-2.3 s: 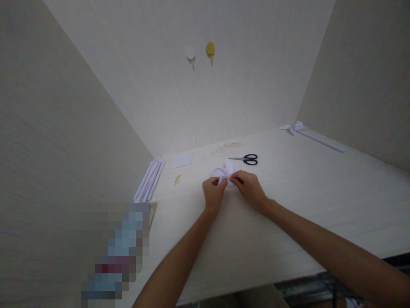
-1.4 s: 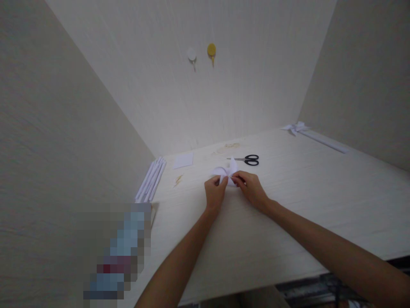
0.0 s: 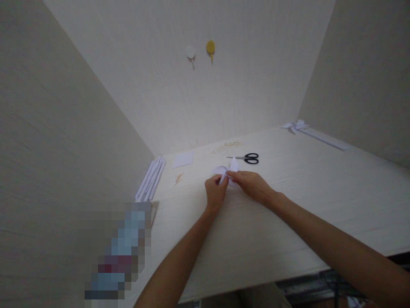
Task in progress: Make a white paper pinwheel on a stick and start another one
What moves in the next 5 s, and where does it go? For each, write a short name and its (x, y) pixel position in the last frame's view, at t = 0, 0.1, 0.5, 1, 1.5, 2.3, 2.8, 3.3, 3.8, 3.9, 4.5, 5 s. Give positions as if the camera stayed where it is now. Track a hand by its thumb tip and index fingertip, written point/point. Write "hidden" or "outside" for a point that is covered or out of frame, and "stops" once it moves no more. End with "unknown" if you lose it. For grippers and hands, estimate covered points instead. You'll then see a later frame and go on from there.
right hand: (235, 180)/(226, 174) (236, 180)/(226, 174) (235, 181)/(228, 177) (238, 180)/(231, 179) (239, 179)/(230, 177) (237, 179)/(230, 175) (236, 179)/(235, 181) (236, 179)/(234, 183) (235, 174)/(233, 177) stops

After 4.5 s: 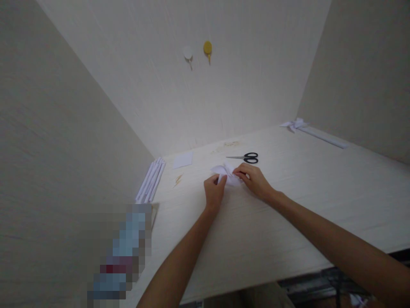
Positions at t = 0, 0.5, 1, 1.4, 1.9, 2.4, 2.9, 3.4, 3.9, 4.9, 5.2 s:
left hand: (226, 176)/(221, 185) (226, 177)/(222, 185) (226, 177)/(222, 185) (225, 176)/(222, 184) (226, 176)/(225, 184) (225, 176)/(222, 185) (226, 176)/(225, 184) (227, 177)/(229, 182) stops

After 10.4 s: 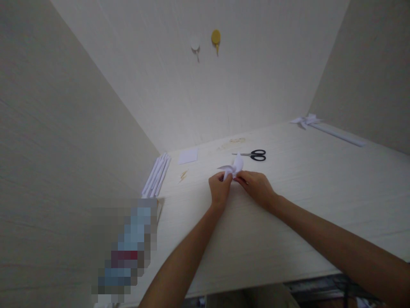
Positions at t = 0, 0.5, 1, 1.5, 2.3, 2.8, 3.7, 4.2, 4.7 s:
white paper pinwheel head: (234, 169) (234, 169) (233, 169) (234, 169) (234, 168) (233, 169) (236, 175) (239, 178) (239, 178)
left hand: (231, 174)/(231, 182) (231, 174)/(232, 180) (229, 174)/(231, 180) (230, 174)/(230, 181) (231, 176)/(234, 175) (233, 176)/(236, 175) (237, 180)/(239, 178) stops
right hand: (235, 179)/(238, 181) (235, 177)/(238, 181) (236, 180)/(234, 180) (236, 179)/(234, 179) (239, 176)/(236, 178) (240, 174)/(236, 177) (239, 170)/(238, 172) stops

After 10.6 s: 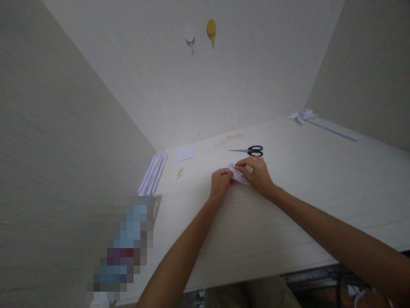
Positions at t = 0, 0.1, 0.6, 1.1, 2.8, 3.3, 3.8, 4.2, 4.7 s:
left hand: (232, 174)/(235, 177) (232, 174)/(235, 177) (231, 171)/(231, 171) (228, 174)/(221, 166) (227, 172)/(230, 165) unknown

